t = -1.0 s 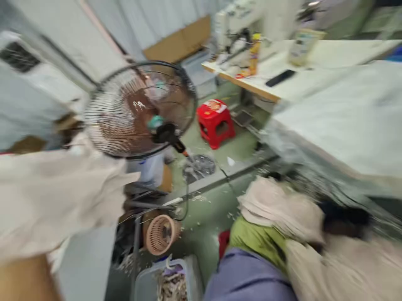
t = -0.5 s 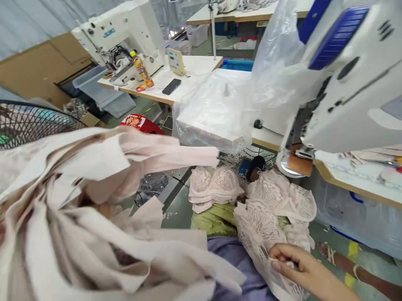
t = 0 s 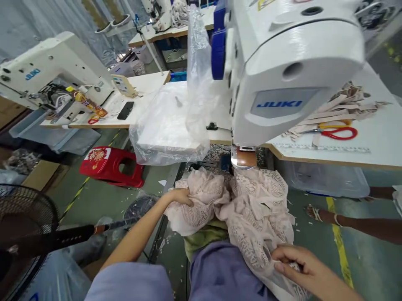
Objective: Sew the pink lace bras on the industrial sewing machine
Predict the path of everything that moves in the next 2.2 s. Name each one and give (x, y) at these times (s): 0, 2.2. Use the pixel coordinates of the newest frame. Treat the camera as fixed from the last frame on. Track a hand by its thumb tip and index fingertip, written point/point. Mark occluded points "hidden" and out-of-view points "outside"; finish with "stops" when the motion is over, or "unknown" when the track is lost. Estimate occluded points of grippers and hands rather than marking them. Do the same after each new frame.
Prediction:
bundle of pink lace bras: (196, 201) (204, 180)
pink lace bra: (261, 247) (256, 208)
left hand: (191, 201)/(188, 197) (252, 215)/(240, 222)
right hand: (270, 260)/(275, 271) (260, 179)/(251, 170)

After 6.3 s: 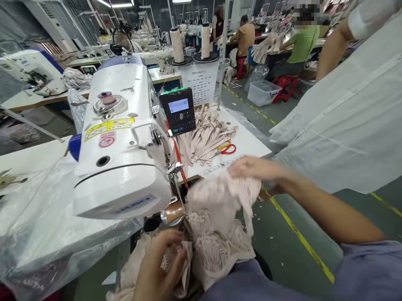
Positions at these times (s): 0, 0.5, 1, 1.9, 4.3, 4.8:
pink lace bra: (223, 196) (221, 133) (224, 135) hidden hidden hidden
pink lace bra: (223, 251) (226, 245) (229, 257) (220, 267) hidden hidden
left hand: (185, 245)/(183, 243) (212, 257)/(209, 242) (214, 261)/(216, 266) (209, 253)/(207, 262) unknown
right hand: (229, 177)/(226, 180) (222, 131)/(221, 132) (233, 259)/(224, 249) (214, 254)/(216, 256) unknown

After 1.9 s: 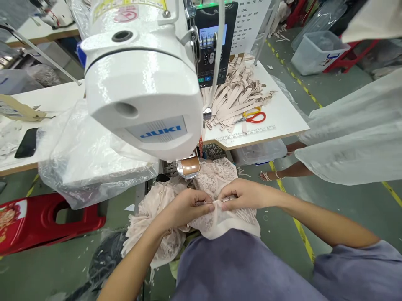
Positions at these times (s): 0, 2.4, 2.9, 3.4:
pink lace bra: (223, 219) hidden hidden (190, 178)

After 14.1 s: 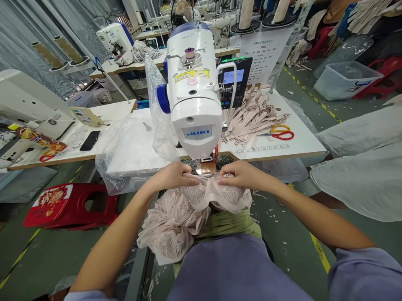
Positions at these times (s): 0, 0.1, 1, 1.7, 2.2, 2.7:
pink lace bra: (212, 194) (213, 193) (210, 191) (210, 186) (208, 185) (201, 180)
left hand: (200, 182)/(180, 174) (199, 181)/(179, 173) (198, 175)/(179, 171) (196, 173)/(178, 169) (194, 171)/(175, 176) (183, 172)/(167, 179)
right hand: (217, 182)/(221, 183) (217, 181)/(221, 182) (215, 176)/(222, 179) (216, 175)/(223, 177) (217, 173)/(221, 171) (212, 167)/(215, 164)

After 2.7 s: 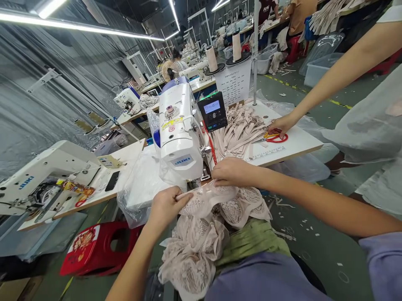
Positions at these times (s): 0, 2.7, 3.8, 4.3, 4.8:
pink lace bra: (207, 199) (216, 199) (265, 261) (260, 240) (254, 233)
left hand: (189, 194)/(176, 204) (188, 197)/(174, 203) (234, 249)/(217, 251) (232, 233)/(216, 238) (230, 221)/(214, 227)
right hand: (215, 184)/(218, 181) (237, 183)/(250, 184) (290, 240)/(300, 240) (284, 218)/(304, 226) (285, 210)/(301, 218)

